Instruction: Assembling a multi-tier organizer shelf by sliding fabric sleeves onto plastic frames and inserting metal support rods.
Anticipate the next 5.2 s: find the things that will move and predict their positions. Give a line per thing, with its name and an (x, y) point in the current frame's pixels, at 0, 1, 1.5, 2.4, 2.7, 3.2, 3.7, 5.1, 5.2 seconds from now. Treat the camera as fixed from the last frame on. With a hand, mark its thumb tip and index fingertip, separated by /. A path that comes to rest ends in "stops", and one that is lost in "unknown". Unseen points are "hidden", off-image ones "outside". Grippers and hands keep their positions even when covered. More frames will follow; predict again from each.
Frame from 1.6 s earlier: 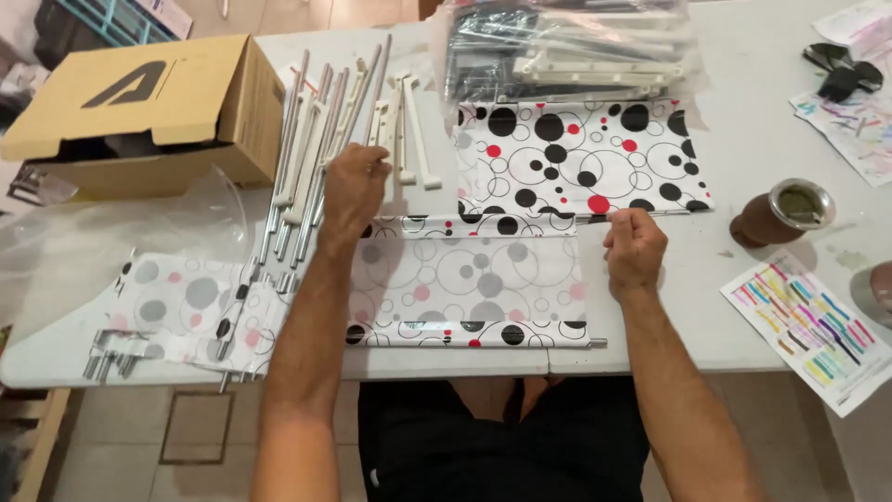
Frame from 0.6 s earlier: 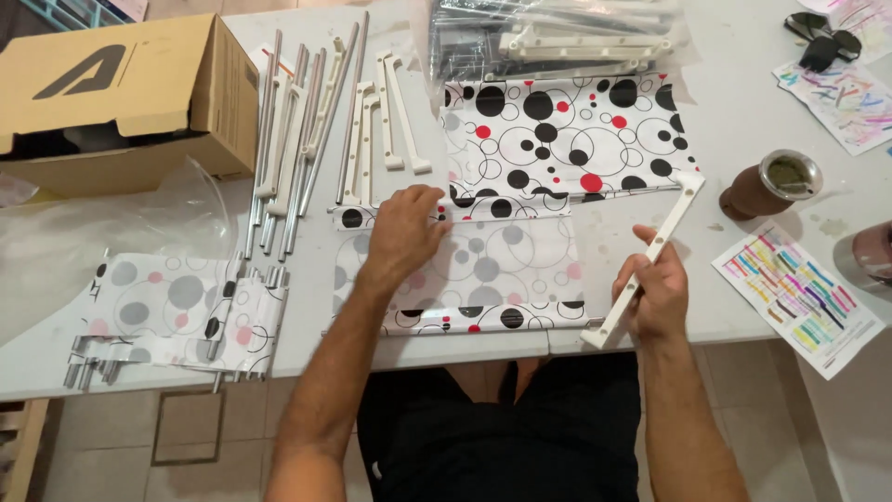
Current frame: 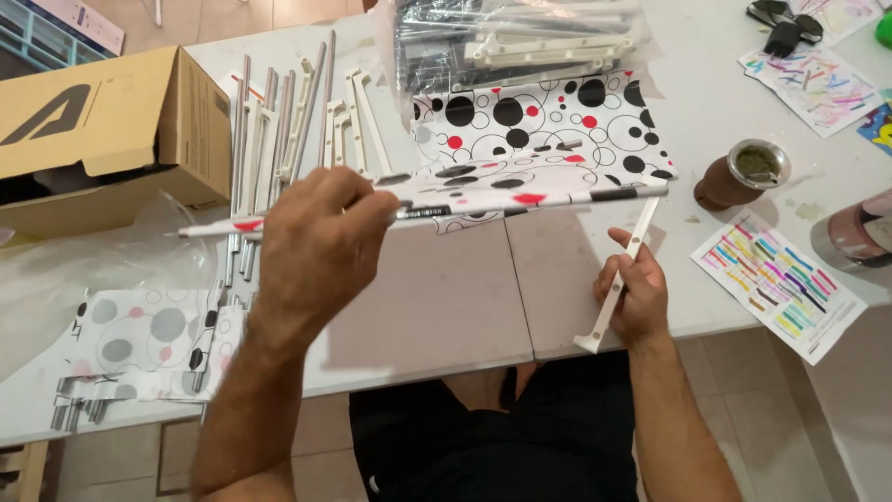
dotted fabric shelf panel with metal rods: (453, 195) (417, 287) (409, 289) (398, 286) (398, 285) (394, 286) (398, 284) (405, 265) (401, 261)
white plastic side bracket: (623, 268) (602, 272) (603, 274) (590, 279) (587, 279) (581, 276) (574, 272) (550, 249) (551, 248)
left hand: (384, 202)/(384, 218) (497, 218)/(494, 219) (500, 213)/(496, 220) (492, 208)/(497, 220) (491, 207)/(496, 220) (487, 206)/(495, 221) (485, 202)/(494, 218) (559, 321)/(552, 307) (561, 319)/(552, 303)
right hand: (624, 254)/(614, 231) (595, 263)/(593, 229) (591, 235)/(587, 215) (577, 234)/(569, 197) (572, 235)/(565, 199) (561, 235)/(558, 196) (549, 237)/(548, 193) (558, 278)/(561, 252) (559, 279)/(564, 256)

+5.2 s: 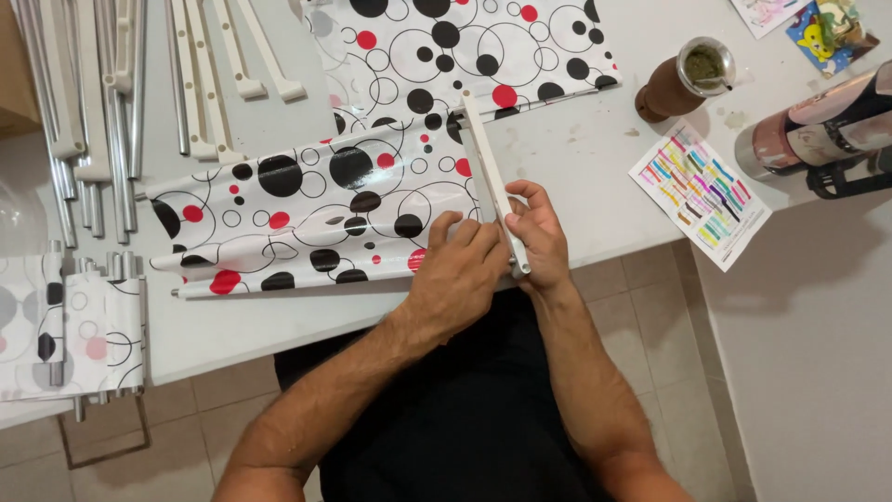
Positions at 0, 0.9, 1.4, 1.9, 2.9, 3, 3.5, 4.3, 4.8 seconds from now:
dotted fabric shelf panel with metal rods: (318, 212) (321, 201) (326, 203) (337, 216) (319, 219) stops
white plastic side bracket: (495, 183) (493, 177) (496, 179) (501, 204) (498, 218) stops
paper with colorful marker stripes: (700, 194) (700, 194) (700, 194) (700, 194) (700, 181) (693, 193) (773, 122) outside outside
patterned steel thermos with handle: (825, 128) (825, 128) (825, 128) (825, 128) (825, 128) (825, 128) (825, 128) outside outside
left hand: (509, 264)/(498, 246) (491, 259)/(487, 258) (490, 259)/(484, 261) (433, 298)/(440, 301) (406, 315)/(413, 309) stops
right hand: (505, 220)/(509, 192) (502, 221)/(513, 194) (504, 221)/(515, 198) (491, 255)/(510, 201) (725, 216)/(752, 209) (722, 228)/(771, 240) (811, 151)/(822, 116) outside outside

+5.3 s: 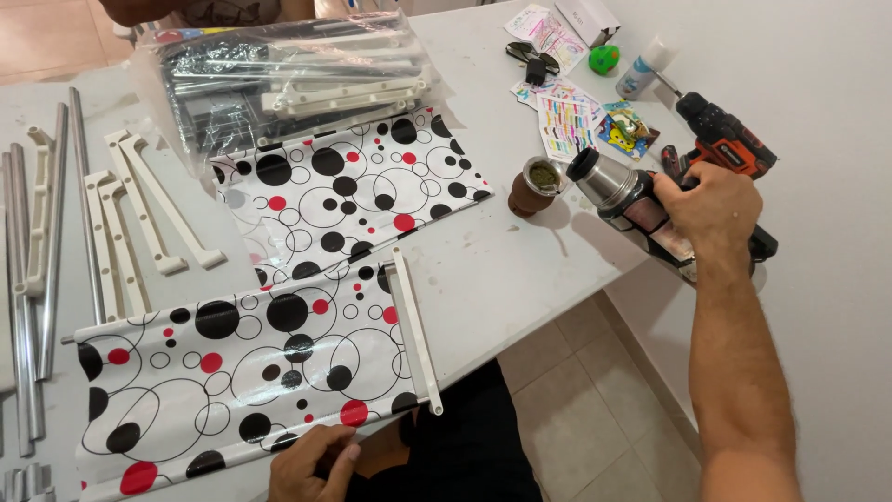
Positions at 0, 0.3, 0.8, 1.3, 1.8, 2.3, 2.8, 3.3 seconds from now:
patterned steel thermos with handle: (655, 216) (649, 214) (647, 209) (648, 208) (652, 205) (641, 219) (672, 164) (586, 227)
right hand: (663, 176)/(686, 200) (658, 172)/(682, 195) (656, 168)/(678, 190) (656, 165)/(678, 188) (661, 165)/(684, 188) (655, 174)/(687, 201) (727, 161)/(729, 177) (612, 190)/(635, 152)

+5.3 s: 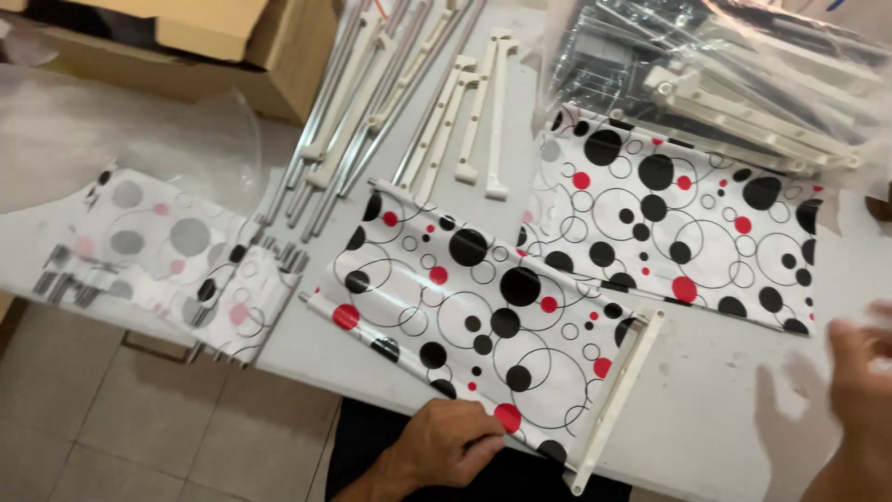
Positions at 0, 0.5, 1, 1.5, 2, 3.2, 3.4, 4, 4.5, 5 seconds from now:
dotted fabric shelf panel with metal rods: (474, 321) (474, 321) (474, 321) (458, 317) (489, 254) (553, 367) (535, 368) (535, 368) (535, 368) (518, 349)
white plastic side bracket: (617, 402) (617, 402) (617, 402) (598, 421) (547, 475) (370, 398) (374, 378) stops
white plastic side bracket: (443, 137) (443, 137) (443, 137) (443, 137) (443, 137) (443, 137) (443, 137) (449, 152) (587, 468) (676, 499)
right hand: (843, 322)/(868, 308) (657, 376)/(681, 361) (654, 386)/(674, 371) (574, 302)/(587, 279) (642, 355)/(635, 357) (505, 442)/(490, 445) outside/(466, 459) outside/(495, 462) (622, 463)/(555, 444) (717, 462)/(695, 413)

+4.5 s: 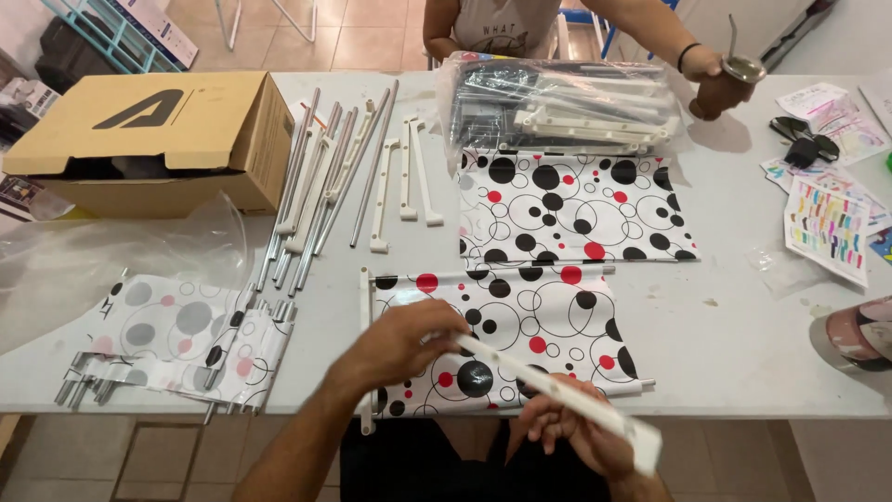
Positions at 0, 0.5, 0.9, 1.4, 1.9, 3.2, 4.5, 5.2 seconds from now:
dotted fabric shelf panel with metal rods: (499, 339) (486, 336) (489, 338) (475, 357) (474, 349) stops
white plastic side bracket: (555, 390) (636, 400) (686, 357) (655, 353) (652, 350) (636, 352) (630, 347) (620, 328)
left hand: (457, 347)/(466, 335) (534, 298)/(540, 280) (568, 276)/(569, 272) (567, 288)/(562, 291) (571, 279)/(571, 288) (579, 272)/(577, 285) (586, 275)/(585, 284) (621, 389)/(620, 378)
right hand: (583, 382)/(531, 392) (649, 353)/(625, 328) (695, 315)/(696, 288) (659, 311)/(659, 286) (656, 304)/(653, 279) (630, 306)/(625, 274) (611, 314)/(625, 270) (621, 351)/(639, 318)

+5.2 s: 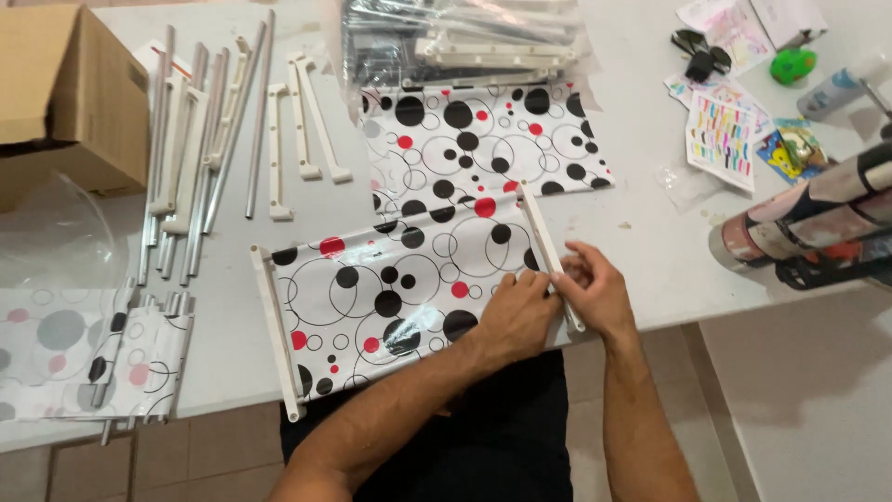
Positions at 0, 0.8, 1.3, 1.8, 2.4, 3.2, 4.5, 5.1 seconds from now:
dotted fabric shelf panel with metal rods: (411, 296) (398, 241) (382, 244) (383, 248) (373, 253) (380, 245) (385, 247) (386, 251)
white plastic side bracket: (276, 333) (207, 266) (224, 253) (225, 253) (222, 262) (244, 243) (250, 248) (252, 256)
white plastic side bracket: (549, 257) (557, 244) (527, 244) (526, 245) (517, 240) (529, 238) stops
left hand: (553, 315)/(552, 305) (558, 311)/(549, 308) (530, 308)/(524, 279) (539, 318)/(526, 287) (518, 296)/(519, 288) (516, 288)/(522, 294) (529, 291)/(530, 286) (533, 296)/(529, 297)
right hand: (551, 279)/(566, 244) (563, 277)/(567, 244) (530, 265)/(533, 239) (528, 265)/(533, 240) (527, 279)/(534, 249) (540, 273)/(550, 250) (552, 271)/(565, 258) (551, 270)/(564, 260)

